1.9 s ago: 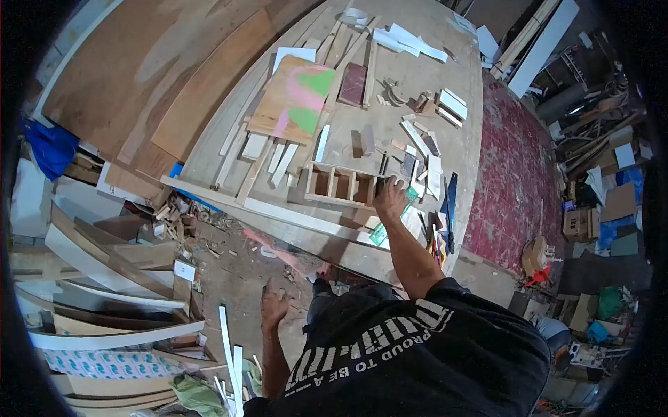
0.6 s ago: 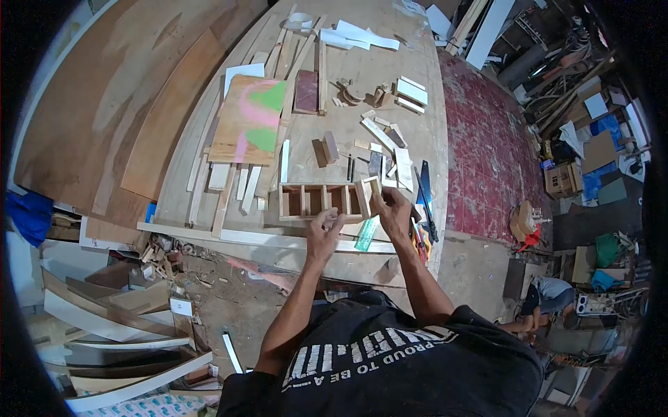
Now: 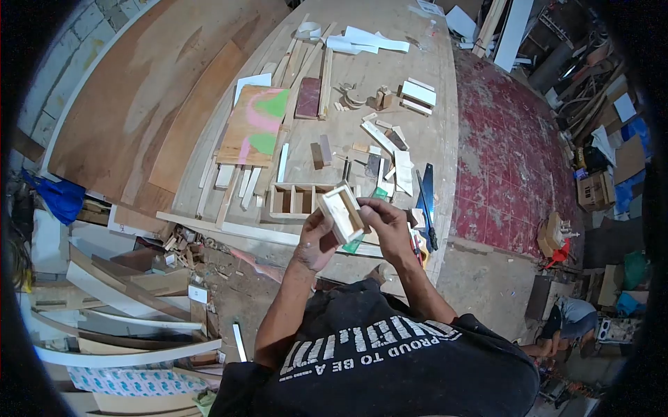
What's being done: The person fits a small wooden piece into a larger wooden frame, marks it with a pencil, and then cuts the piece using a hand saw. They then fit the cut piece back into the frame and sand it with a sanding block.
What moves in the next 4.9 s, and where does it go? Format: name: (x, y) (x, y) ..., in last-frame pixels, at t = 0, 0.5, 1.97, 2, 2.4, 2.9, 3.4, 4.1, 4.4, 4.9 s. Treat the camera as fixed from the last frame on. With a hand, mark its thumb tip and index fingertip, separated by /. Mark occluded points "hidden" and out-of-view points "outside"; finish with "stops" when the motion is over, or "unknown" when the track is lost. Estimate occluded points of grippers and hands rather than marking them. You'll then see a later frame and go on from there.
small wooden drawer box: (342, 214) (394, 225) (370, 251) (370, 252) (379, 258) (379, 253) (385, 252) (380, 255) (379, 253) (375, 264)
left hand: (330, 219)/(337, 199) (388, 248)/(384, 217) (381, 260)/(368, 237) (381, 262)/(369, 240) (367, 255)/(367, 242) (367, 252)/(361, 243) (371, 252)/(369, 241) (366, 250)/(367, 242) (370, 249)/(361, 240) (382, 266)/(375, 241)
right hand: (361, 212)/(357, 203) (393, 232)/(390, 214) (378, 277)/(376, 249) (377, 279)/(375, 252) (393, 275)/(376, 253) (392, 264)/(388, 246) (395, 264)/(392, 246) (390, 269)/(388, 249) (385, 271)/(389, 251) (394, 273)/(393, 245)

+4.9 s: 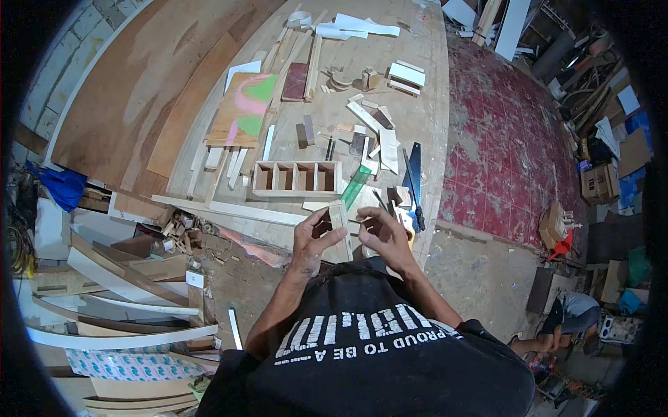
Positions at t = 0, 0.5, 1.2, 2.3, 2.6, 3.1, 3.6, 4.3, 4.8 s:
small wooden drawer box: (337, 230) (337, 238) (335, 221) (326, 217) (338, 219) (338, 220) (326, 222) (330, 226) (338, 230)
left hand: (343, 231)/(340, 207) (337, 234)/(341, 216) (338, 225)/(338, 213) (327, 223)/(326, 209) (341, 236)/(329, 204) (324, 232)/(347, 224) (309, 224)/(299, 196) (334, 233)/(313, 195) (331, 243)/(333, 213)
right hand: (358, 239)/(359, 212) (347, 242)/(343, 209) (345, 245)/(344, 229) (361, 227)/(353, 217) (362, 243)/(356, 201) (363, 250)/(344, 210) (339, 258)/(334, 211) (338, 228)/(332, 204) (363, 237)/(344, 207)

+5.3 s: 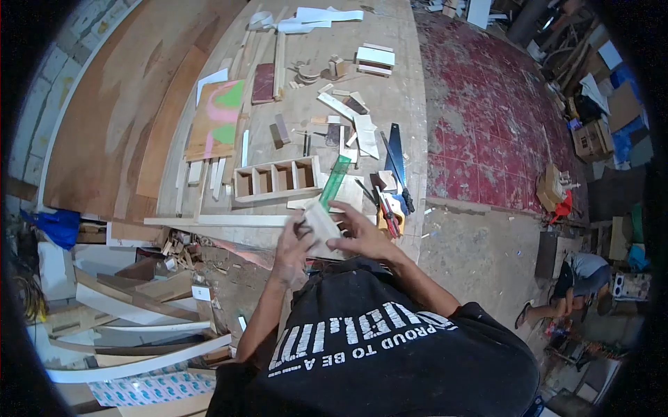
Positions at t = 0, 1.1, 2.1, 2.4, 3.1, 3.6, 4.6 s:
small wooden drawer box: (319, 226) (304, 212) (298, 206) (302, 204) (308, 205) (307, 213) (311, 244)
dark pencil: (365, 192) (316, 199) (337, 212) (326, 210) (320, 199) (339, 215) (357, 195)
left hand: (312, 237)/(307, 214) (311, 217)/(303, 201) (302, 204)/(299, 195) (306, 202)/(303, 193) (309, 206)/(307, 193) (315, 215)/(309, 200) (311, 240)/(305, 230)
right hand: (330, 243)/(330, 204) (324, 210)/(318, 198) (349, 231)/(341, 222) (337, 224)/(332, 215) (334, 220)/(322, 203) (352, 239)/(339, 222) (405, 188)/(409, 185)

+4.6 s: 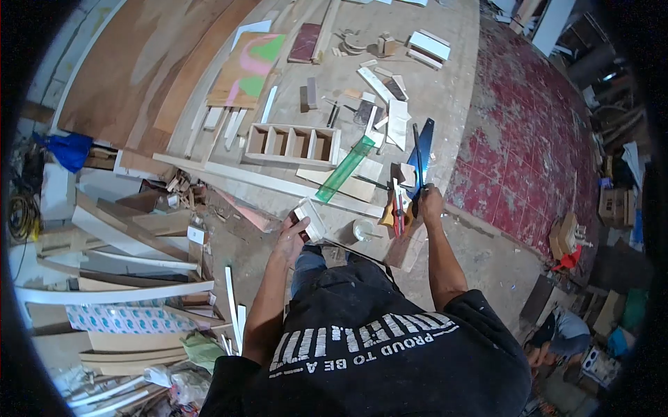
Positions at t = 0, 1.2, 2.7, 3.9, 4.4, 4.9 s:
small wooden drawer box: (308, 221) (430, 243) (435, 221) (433, 215) (438, 215) (435, 219)
thin hacksaw blade: (419, 162) (457, 252) (440, 239) (406, 151) (406, 144) (407, 135)
red utility knife: (398, 208) (398, 208) (398, 208) (398, 208) (380, 165) (379, 140)
left hand: (308, 217)/(306, 205) (439, 244)/(435, 240) (440, 220)/(434, 224) stops
right hand: (422, 189)/(427, 187) (437, 274)/(436, 276) (429, 255)/(438, 243) (408, 188)/(412, 185) (395, 173)/(402, 174) (388, 220)/(392, 218)

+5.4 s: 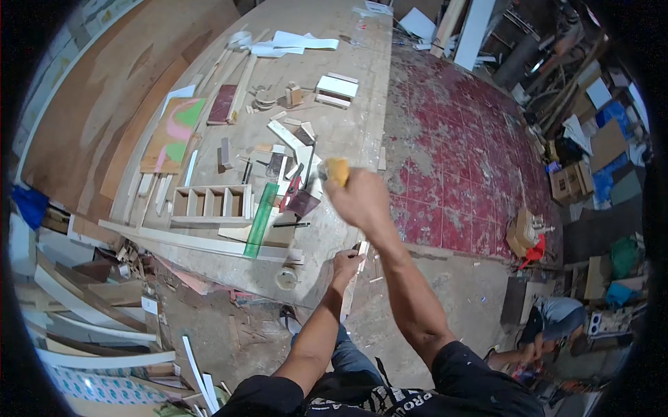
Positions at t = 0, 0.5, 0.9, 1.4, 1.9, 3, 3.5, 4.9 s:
hand saw with yellow handle: (336, 171) (413, 265) (373, 283) (380, 289) (374, 288) (372, 283) (377, 280) (379, 266)
right hand: (331, 184)/(345, 187) (422, 288)/(421, 281) (378, 315)/(385, 304) (385, 321)/(390, 310) (378, 323)/(386, 312) (379, 318)/(385, 307) (389, 311)/(393, 302) (391, 284)/(390, 280)

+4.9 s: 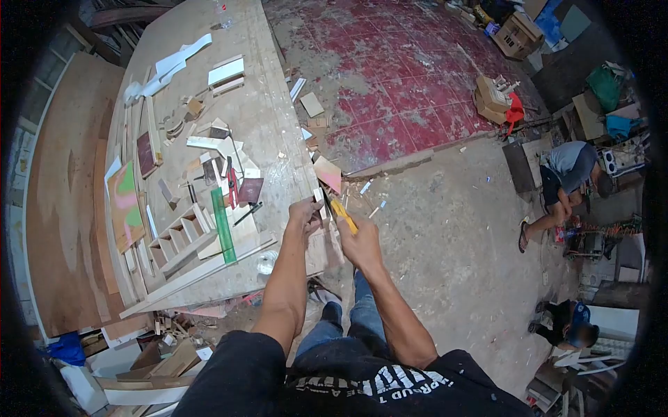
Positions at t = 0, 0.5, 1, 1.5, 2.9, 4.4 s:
small wooden drawer box: (318, 205) (318, 206) (318, 206) (318, 205) (320, 205) (250, 227)
hand saw with yellow handle: (335, 205) (339, 217) (333, 208) (329, 202) (337, 219) (300, 181)
left hand: (321, 202)/(321, 200) (323, 202)/(322, 200) (323, 200)/(323, 200) (323, 199)/(323, 196) (321, 202)/(322, 197) (235, 233)/(230, 206)
right hand: (342, 219)/(343, 215) (350, 233)/(351, 230) (346, 219)/(346, 218) (336, 210)/(339, 213) (348, 228)/(349, 228) (314, 235)/(303, 212)

